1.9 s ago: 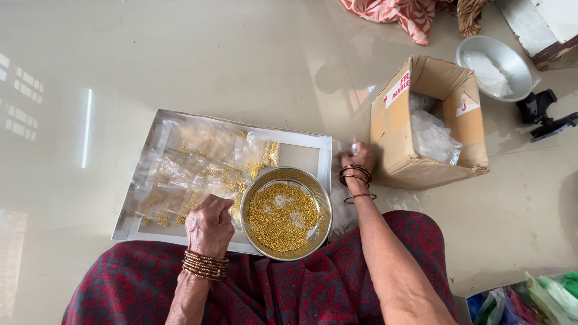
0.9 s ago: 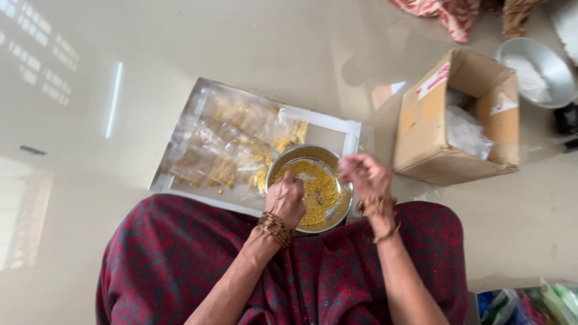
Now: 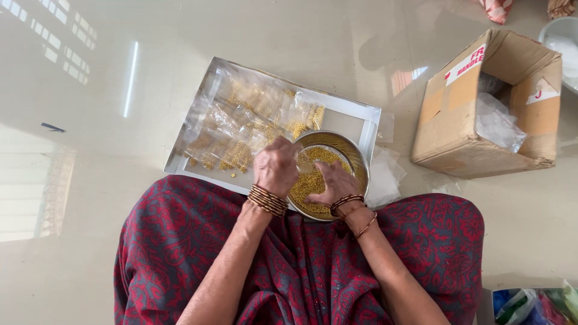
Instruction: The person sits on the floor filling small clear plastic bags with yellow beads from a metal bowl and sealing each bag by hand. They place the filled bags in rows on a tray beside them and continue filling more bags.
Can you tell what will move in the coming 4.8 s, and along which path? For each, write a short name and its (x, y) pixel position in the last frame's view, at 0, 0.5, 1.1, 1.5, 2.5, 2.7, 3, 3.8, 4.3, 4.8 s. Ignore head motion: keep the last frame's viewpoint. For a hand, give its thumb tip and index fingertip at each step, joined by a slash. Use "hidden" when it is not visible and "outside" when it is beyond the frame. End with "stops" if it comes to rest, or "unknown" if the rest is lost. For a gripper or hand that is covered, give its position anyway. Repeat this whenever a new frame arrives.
small clear plastic bag for beads: (304, 161) (297, 168) (308, 176) (313, 179) (318, 173) (312, 175) (313, 173) (324, 169) (324, 170) (314, 181)
left hand: (286, 152)/(297, 145) (281, 150)/(290, 152) (307, 184)/(301, 174) (304, 181)/(307, 175) (300, 168)/(309, 162) (300, 166)/(307, 159) (296, 164)/(302, 159) (303, 151)/(313, 160) (312, 161)/(320, 160) (319, 169)/(301, 166)
right hand: (307, 204)/(318, 163) (302, 198)/(301, 194) (305, 196)/(314, 179) (322, 183)/(321, 181) (330, 171)/(330, 167) (312, 197)/(320, 182) (314, 189)/(328, 166) (333, 176)/(329, 174) (341, 171)/(335, 173) (316, 187)/(316, 184)

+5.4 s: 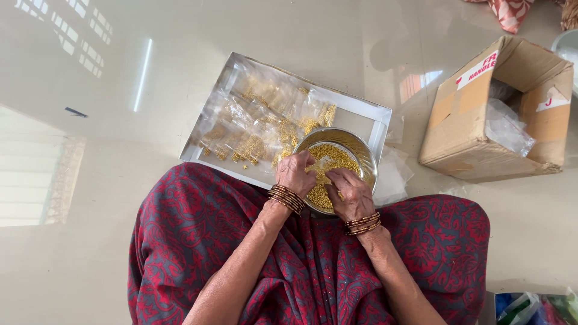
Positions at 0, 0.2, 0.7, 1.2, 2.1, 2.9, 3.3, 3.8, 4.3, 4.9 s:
small clear plastic bag for beads: (321, 173) (320, 175) (323, 172) (322, 173) (330, 173) (351, 105) (333, 106) (326, 111) stops
small empty clear plastic bag: hidden hidden hidden hidden hidden hidden hidden (389, 173) (368, 181) (342, 181)
left hand: (312, 171)/(311, 163) (305, 170)/(309, 164) (308, 171)/(316, 162) (308, 170)/(316, 160) (316, 167)/(323, 163) (339, 95)/(336, 102) (319, 99)/(322, 105) (323, 104)/(317, 92) (342, 175)/(347, 172) (333, 172)/(331, 177)
right hand: (327, 186)/(326, 174) (329, 183)/(328, 169) (331, 186)/(332, 183) (328, 183)/(327, 180) (337, 178)/(339, 173) (399, 178)/(400, 178) (374, 196)/(384, 185) (382, 193)/(384, 186) (389, 185)/(383, 182) (365, 184)/(354, 181)

